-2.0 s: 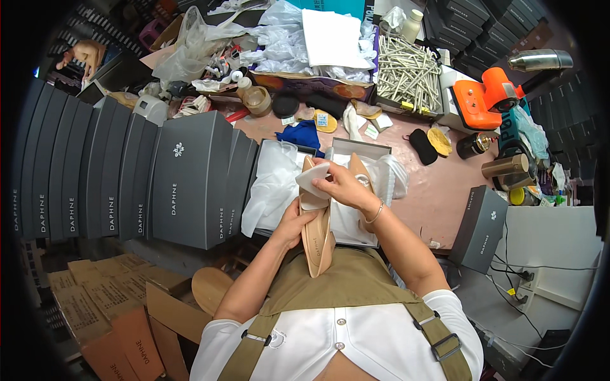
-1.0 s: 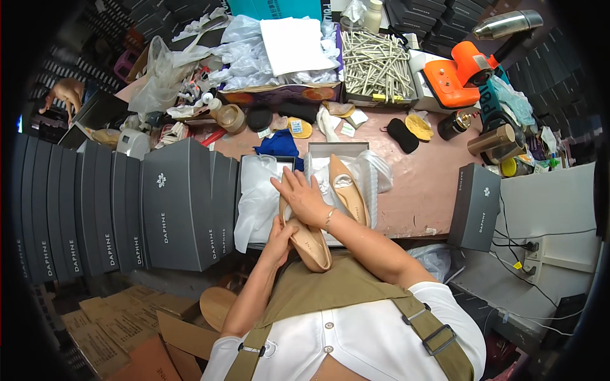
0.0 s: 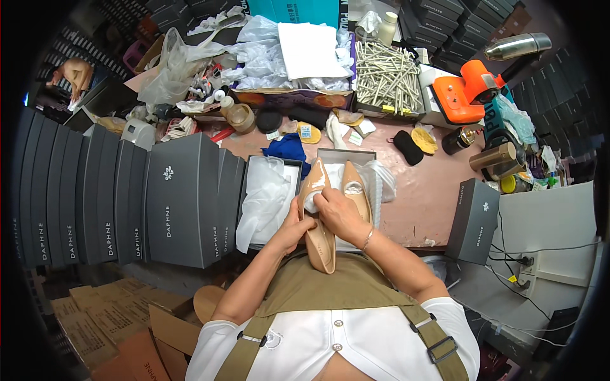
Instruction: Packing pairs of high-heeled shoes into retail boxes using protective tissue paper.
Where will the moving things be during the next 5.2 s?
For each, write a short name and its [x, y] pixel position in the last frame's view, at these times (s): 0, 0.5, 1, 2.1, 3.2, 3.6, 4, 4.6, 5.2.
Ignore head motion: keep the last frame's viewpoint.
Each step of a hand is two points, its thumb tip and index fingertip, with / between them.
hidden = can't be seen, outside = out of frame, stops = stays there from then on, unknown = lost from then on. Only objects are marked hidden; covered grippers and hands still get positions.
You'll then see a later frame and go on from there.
beige high-heeled shoe: [317, 221] [322, 218] [283, 203] [304, 202] [313, 204] [310, 204] [319, 208] [311, 218] [376, 211]
beige high-heeled shoe: [356, 190] [356, 190] [361, 196] [338, 200] [353, 204] [347, 209] [368, 208] [406, 202] [406, 202]
small white foam toe insert: [312, 202] [321, 197] [284, 182] [303, 184] hidden hidden hidden hidden hidden
white shoe dust bag: [263, 202] [263, 202] [263, 202] [263, 202] [263, 202] [263, 202] [263, 202] [263, 202] [274, 195]
left hand: [315, 222]/[305, 194] [318, 220]/[311, 192] [281, 201]/[277, 188] [284, 223]/[293, 199] [299, 220]/[310, 199] [299, 191]/[311, 187] [308, 193]/[320, 190] [340, 247]/[347, 223] [275, 171]/[271, 170]
right hand: [323, 211]/[321, 204] [325, 201]/[330, 181] [340, 207]/[347, 173] [354, 227]/[360, 198] [366, 213]/[346, 205] [363, 189]/[342, 187] [379, 201]/[369, 189] [363, 246]/[345, 211] [393, 247]/[377, 226]

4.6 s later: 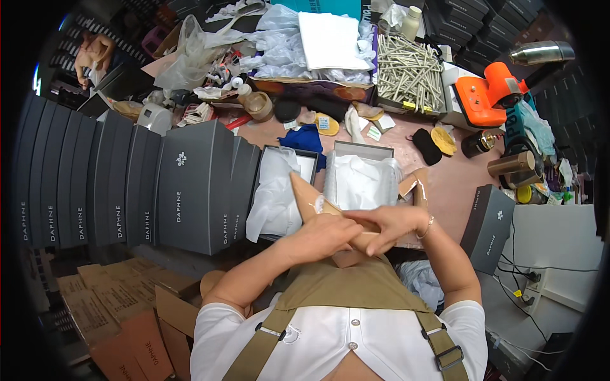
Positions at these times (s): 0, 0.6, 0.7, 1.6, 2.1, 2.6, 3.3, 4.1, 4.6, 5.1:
beige high-heeled shoe: [322, 211] [391, 208] [400, 206] [321, 229] [348, 210] [325, 208] [446, 261] [365, 197] stops
white shoe dust bag: [274, 195] [289, 185] [310, 168] [279, 186] [338, 206] [323, 208] [442, 260] [364, 195] stops
white shoe dust bag: [360, 183] [360, 183] [360, 183] [360, 183] [360, 183] [360, 183] [352, 188] [326, 193] [343, 195] [322, 185]
left hand: [349, 244]/[358, 220] [290, 161]/[286, 160] [308, 157]/[303, 157] [283, 230]/[295, 213] [327, 270]/[350, 265] [284, 230]/[294, 213] [353, 218]/[366, 203] [292, 173]/[301, 171] [347, 248]/[323, 206] [287, 183]/[285, 173]
right hand: [372, 244]/[357, 208] [403, 248]/[389, 225] [417, 242]/[398, 222] [341, 232]/[330, 215] [366, 216]/[365, 195] [318, 230]/[329, 201] [451, 271]/[438, 254] [332, 207]/[330, 197] [355, 206]/[359, 199] [415, 216]/[426, 206]

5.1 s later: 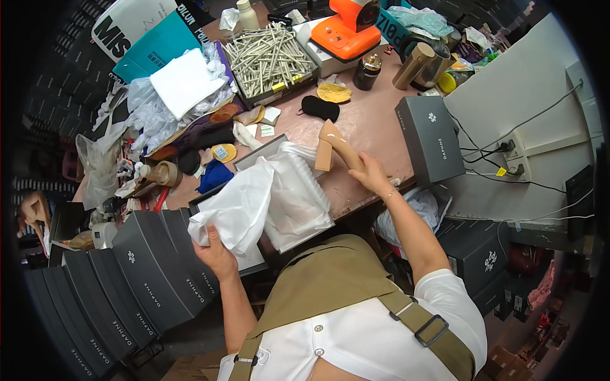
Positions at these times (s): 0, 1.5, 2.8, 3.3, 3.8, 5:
beige high-heeled shoe: [343, 152] [331, 199] [264, 228] [264, 227] [314, 220] [345, 175]
white shoe dust bag: [236, 208] [230, 215] [235, 190] [236, 189] [232, 195] [339, 169]
left hand: [209, 225]/[205, 217] [247, 218]/[250, 217] [197, 208]/[215, 197] [200, 206]/[218, 193] [199, 197]/[207, 192] [345, 246]/[341, 239]
right hand: [350, 174]/[355, 159] [362, 229]/[346, 200] [323, 249]/[318, 221] [310, 261]/[292, 243] [377, 209]/[337, 204] [363, 204]/[352, 185]

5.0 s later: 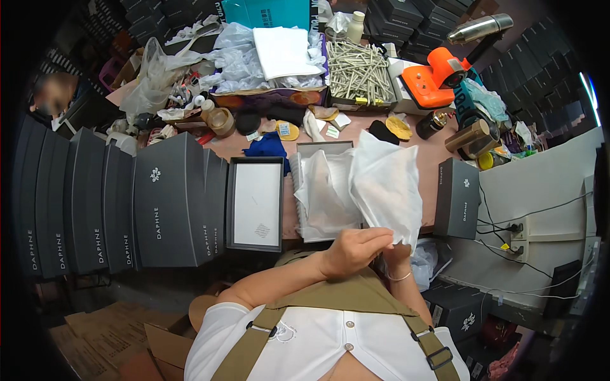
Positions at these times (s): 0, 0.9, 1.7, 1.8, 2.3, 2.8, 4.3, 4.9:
beige high-heeled shoe: [389, 195] [402, 182] [402, 182] [402, 182] [402, 182] [455, 164] [331, 180] hidden
white shoe dust bag: [386, 189] [402, 182] [402, 182] [402, 182] [402, 182] [455, 164] [331, 180] hidden
gray DAPHNE shoebox lid: [255, 204] [255, 204] [255, 204] [255, 204] [255, 204] [255, 204] [252, 203] [313, 169]
white ribbed foam sheet: [341, 186] [341, 186] [326, 189] [332, 189] [354, 182] [371, 179] [342, 179] [332, 224]
left hand: [385, 247]/[388, 239] [294, 227]/[298, 234] [327, 208]/[320, 184] [337, 206]/[328, 182] [335, 198]/[328, 179] [364, 163]/[370, 165] [279, 228]/[272, 224] [276, 190]/[295, 190]
right hand: [399, 223]/[393, 206] [317, 204]/[325, 186] [362, 179]/[365, 171] [367, 165]/[370, 164] [385, 207]/[387, 192] [463, 142]/[459, 142] [338, 202]/[343, 185] [375, 195]/[365, 196]

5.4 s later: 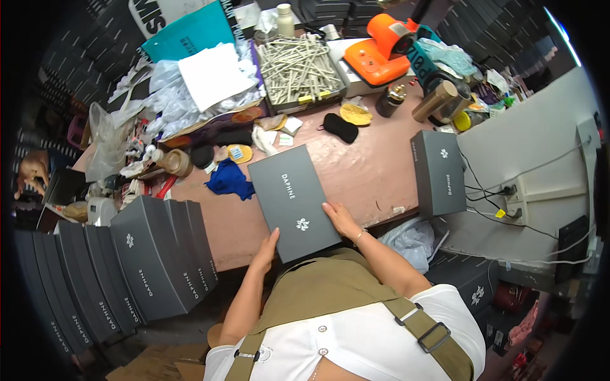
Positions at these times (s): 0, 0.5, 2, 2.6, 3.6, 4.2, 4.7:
gray shoebox base: [295, 207] [439, 174] [435, 169] stops
gray DAPHNE shoebox lid: [294, 202] [446, 168] stops
gray DAPHNE shoebox lid: [145, 259] [145, 259] [144, 262] [199, 246] [233, 234] stops
gray shoebox base: hidden hidden [161, 265] [201, 253] [292, 209] stops
white ribbed foam sheet: hidden hidden hidden hidden [301, 205] [264, 224] [262, 217]
left hand: [276, 229]/[281, 232] [362, 259]/[363, 222] [137, 292]/[129, 294] [209, 290]/[186, 280] [223, 250]/[204, 241] [348, 245]/[350, 225] [269, 199]/[255, 186]
right hand: [323, 206]/[324, 201] [473, 188]/[470, 179] [420, 136]/[419, 127] [238, 256]/[232, 219] [308, 213]/[312, 190] [252, 288]/[241, 279] [306, 232]/[302, 209]

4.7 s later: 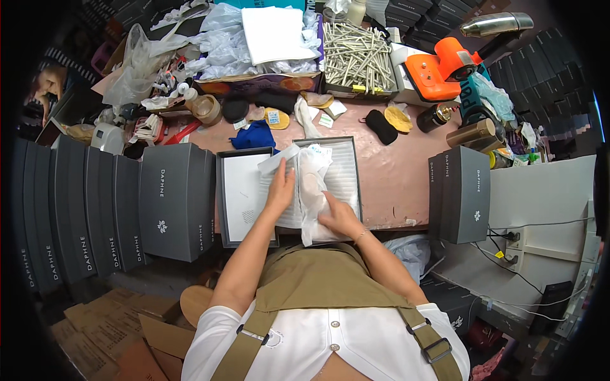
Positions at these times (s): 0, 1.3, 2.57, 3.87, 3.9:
white ribbed foam sheet: [291, 189] [340, 189] [364, 187] [319, 193] [320, 198]
beige high-heeled shoe: [313, 189] [393, 184] hidden [381, 156] [375, 152]
white shoe dust bag: [313, 190] [405, 180] [405, 180] [395, 148] [393, 143]
blue and white desiccant packet: hidden [311, 187] [313, 214] stops
left hand: [295, 173]/[284, 156] [320, 206]/[313, 196] [303, 186]/[291, 176] [334, 218]/[317, 179] [344, 219]/[326, 181]
right hand: [322, 217]/[323, 193] [377, 187]/[377, 184] [304, 221]/[298, 201] [375, 179]/[384, 161] [368, 171]/[379, 153]

